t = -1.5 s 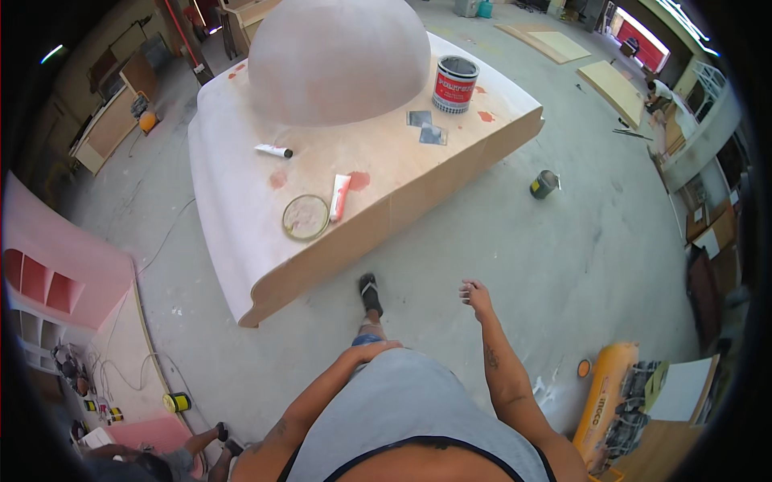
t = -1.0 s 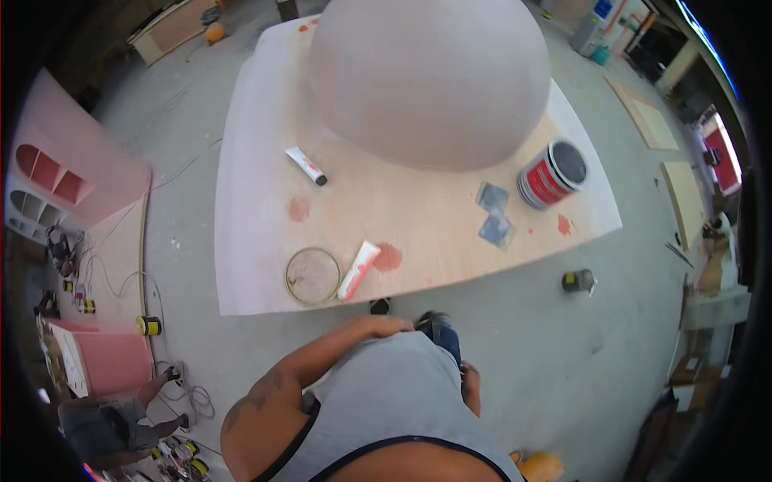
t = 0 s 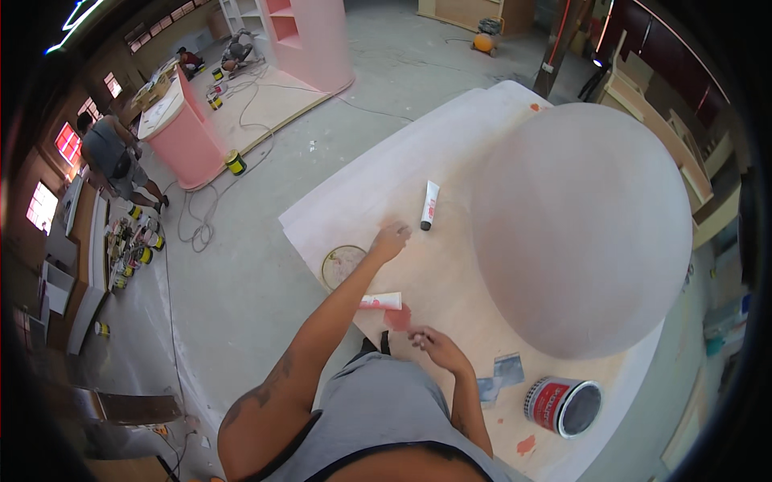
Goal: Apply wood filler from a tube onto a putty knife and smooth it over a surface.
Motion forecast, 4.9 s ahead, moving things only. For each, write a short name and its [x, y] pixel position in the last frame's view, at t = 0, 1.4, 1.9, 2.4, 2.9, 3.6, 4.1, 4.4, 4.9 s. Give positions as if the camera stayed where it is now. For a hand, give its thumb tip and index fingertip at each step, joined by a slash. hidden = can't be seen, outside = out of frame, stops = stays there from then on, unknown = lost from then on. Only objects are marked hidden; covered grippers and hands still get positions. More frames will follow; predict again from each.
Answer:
white tube with red lettering: [429, 202] [487, 340] [464, 351] [471, 360] [481, 363] [463, 362] [470, 358] [455, 361] [467, 359]
small black tube cap: [426, 225] [473, 323] [455, 339] [441, 352] [454, 339] [437, 340] [450, 329] [431, 333] [445, 332]
left hand: [420, 235]/[417, 234] [431, 345]/[436, 334] [428, 346]/[432, 344] [453, 371]/[462, 356] [468, 357]/[476, 347] [461, 336]/[455, 357] [463, 342]/[467, 339] [455, 329]/[451, 344] [463, 338]/[461, 343]
right hand: [425, 338]/[417, 335] [489, 348]/[503, 337] [471, 363]/[488, 355] [480, 373]/[478, 362] [517, 385]/[510, 374] [492, 389]/[496, 374] [502, 385]/[501, 370] [484, 393]/[488, 377] [497, 388]/[498, 374]

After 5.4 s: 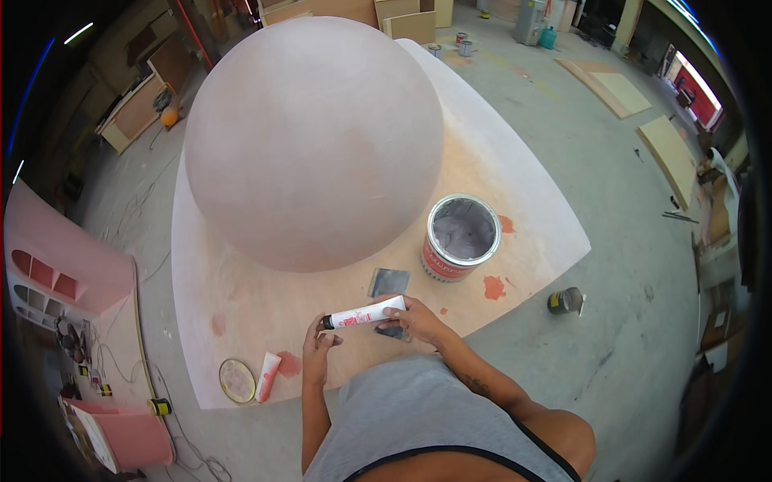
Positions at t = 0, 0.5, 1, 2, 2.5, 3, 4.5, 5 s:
white tube with red lettering: [367, 313] [364, 326] [363, 321] [377, 298] [377, 304] [368, 323] [350, 327] [341, 336]
small black tube cap: [327, 322] [325, 336] [315, 332] [301, 330] [292, 323] stops
left hand: [325, 332]/[326, 319] [313, 331]/[322, 328] [305, 322]/[321, 334] [299, 334]/[297, 322] [297, 331]/[289, 321] [300, 336]/[290, 322] [354, 328]/[336, 315] [344, 340]/[332, 325]
right hand: [385, 310]/[376, 302] [382, 324]/[372, 318] [384, 316]/[374, 308] [400, 296]/[392, 291] [393, 306]/[389, 297] [389, 319]/[382, 316] [398, 295]/[398, 270] [393, 283]/[396, 264]

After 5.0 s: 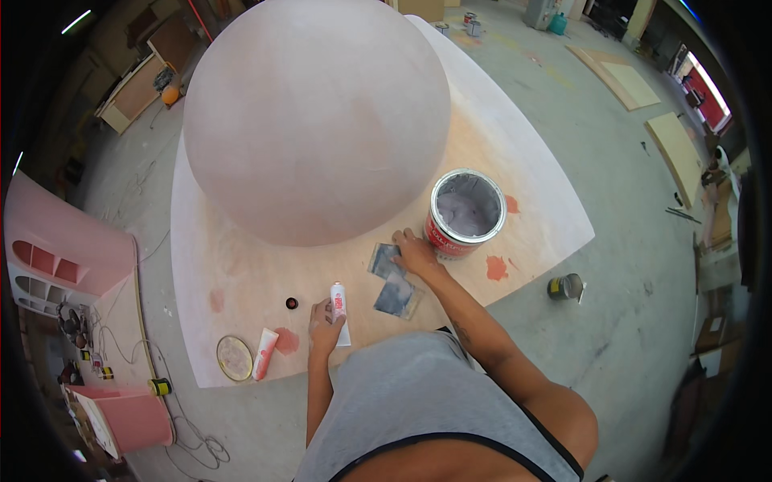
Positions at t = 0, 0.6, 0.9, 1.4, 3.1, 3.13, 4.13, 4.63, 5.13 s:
white tube with red lettering: [340, 312] [346, 310] [349, 309] [348, 300] [339, 307] [340, 307] [347, 303] [346, 297] [335, 300]
flat metal putty scraper: [385, 260] [382, 260] [381, 270] [378, 280] [401, 284] [402, 283] [398, 278] [399, 274] [393, 275]
left hand: [343, 317]/[331, 301] [351, 317]/[340, 302] [349, 316]/[340, 305] [350, 313]/[338, 299] [326, 307]/[314, 297] [328, 305]/[315, 294] [327, 300]/[320, 286] [326, 288]/[316, 276] [383, 269]/[388, 280]
right hand: [394, 259]/[398, 240] [383, 262]/[390, 243] [378, 266]/[386, 249] [387, 277]/[387, 259] [409, 284]/[408, 268] [409, 285]/[408, 270] [404, 281]/[397, 273] [409, 270]/[399, 272] [402, 273]/[395, 276]

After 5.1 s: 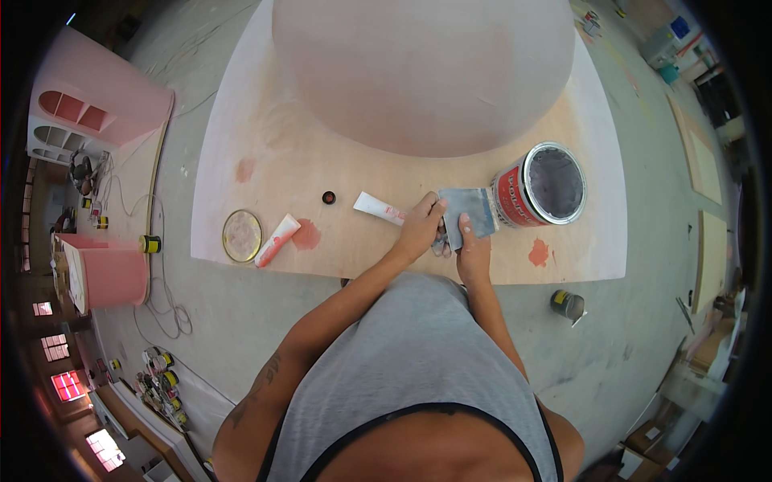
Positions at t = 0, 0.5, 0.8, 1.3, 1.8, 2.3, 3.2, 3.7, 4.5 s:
flat metal putty scraper: [468, 213] [480, 205] [449, 213] [466, 203] [472, 198] [451, 209] [448, 210] [449, 206] [441, 210]
left hand: [444, 201]/[443, 214] [437, 232]/[430, 248] [423, 204]/[425, 217] [436, 217]/[435, 228] [453, 238]/[450, 247] [427, 211]/[428, 222] [428, 216]/[428, 229] [420, 215]/[422, 228] [423, 216]/[416, 232]
right hand: [464, 215]/[452, 214] [471, 205]/[465, 209] [448, 213]/[442, 218] [461, 204]/[456, 210] [464, 201]/[458, 205] [448, 211]/[442, 215] [443, 213]/[436, 224] [444, 209]/[437, 217] [433, 218]/[433, 216]

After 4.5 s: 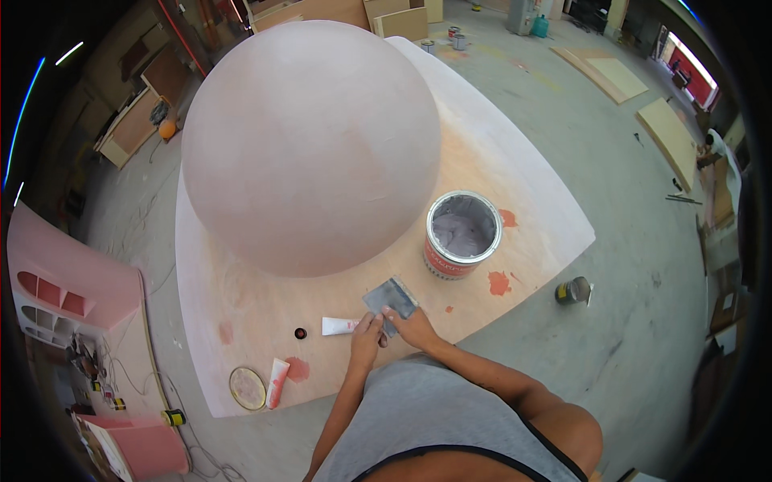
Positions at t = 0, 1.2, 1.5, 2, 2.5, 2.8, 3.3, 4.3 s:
white tube with red lettering: [341, 325] [341, 325] [341, 325] [341, 325] [341, 325] [351, 324] [381, 329] [391, 323]
flat metal putty scraper: [390, 301] [465, 329] [526, 356] [552, 334] [574, 312] [565, 304] [567, 291] [569, 319]
left hand: [378, 314]/[380, 329] [439, 369]/[440, 371] [427, 414]/[438, 422] [456, 427]/[447, 419] [344, 344]/[341, 345] [340, 324]/[337, 339] [378, 328]/[361, 337] [390, 333]/[382, 336]
right hand: [386, 312]/[387, 309] [464, 338]/[462, 349] [522, 363]/[526, 366] [557, 355]/[557, 353] [573, 319]/[572, 321] [561, 315]/[559, 313] [566, 287]/[567, 282] [566, 321]/[567, 321]

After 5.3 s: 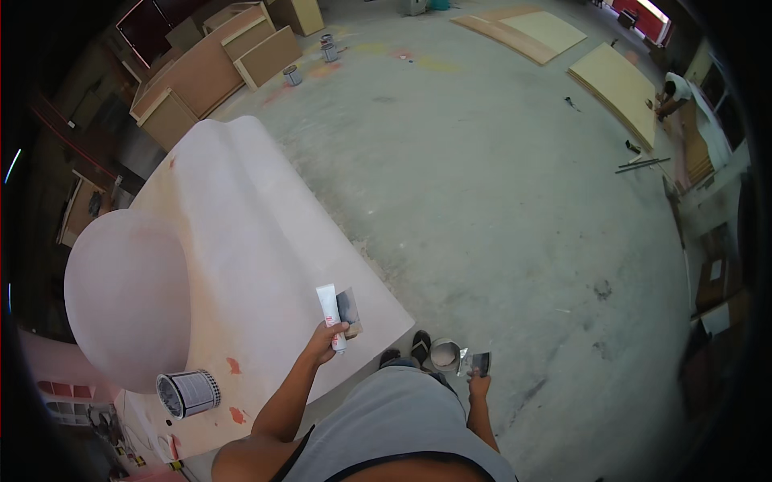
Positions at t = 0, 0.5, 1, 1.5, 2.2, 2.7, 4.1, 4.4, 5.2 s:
white tube with red lettering: [330, 316] [345, 270] [338, 190] [323, 133] [269, 103] [222, 90] [223, 81] [225, 83] [203, 90]
flat metal putty scraper: [479, 363] [490, 373] [480, 173] [404, 111] [338, 68] [298, 77] [196, 110] stops
flat metal putty scraper with filler smears: [347, 311] [360, 266] [349, 188] [333, 133] [274, 104] [226, 93] [219, 91] [222, 93] [190, 104]
left hand: [347, 323]/[346, 318] [359, 284]/[355, 286] [352, 216]/[349, 221] [338, 159]/[336, 164] [283, 122]/[284, 126] [233, 107]/[234, 113] [230, 93]/[233, 97] [231, 92]/[234, 96] [211, 101]/[215, 107]
right hand: [475, 367]/[472, 370] [498, 354]/[496, 363] [477, 181]/[480, 192] [445, 155]/[450, 161] [342, 78]/[343, 81] [303, 84]/[305, 85] [204, 120]/[207, 123] [222, 104]/[224, 108] [194, 114]/[195, 121]

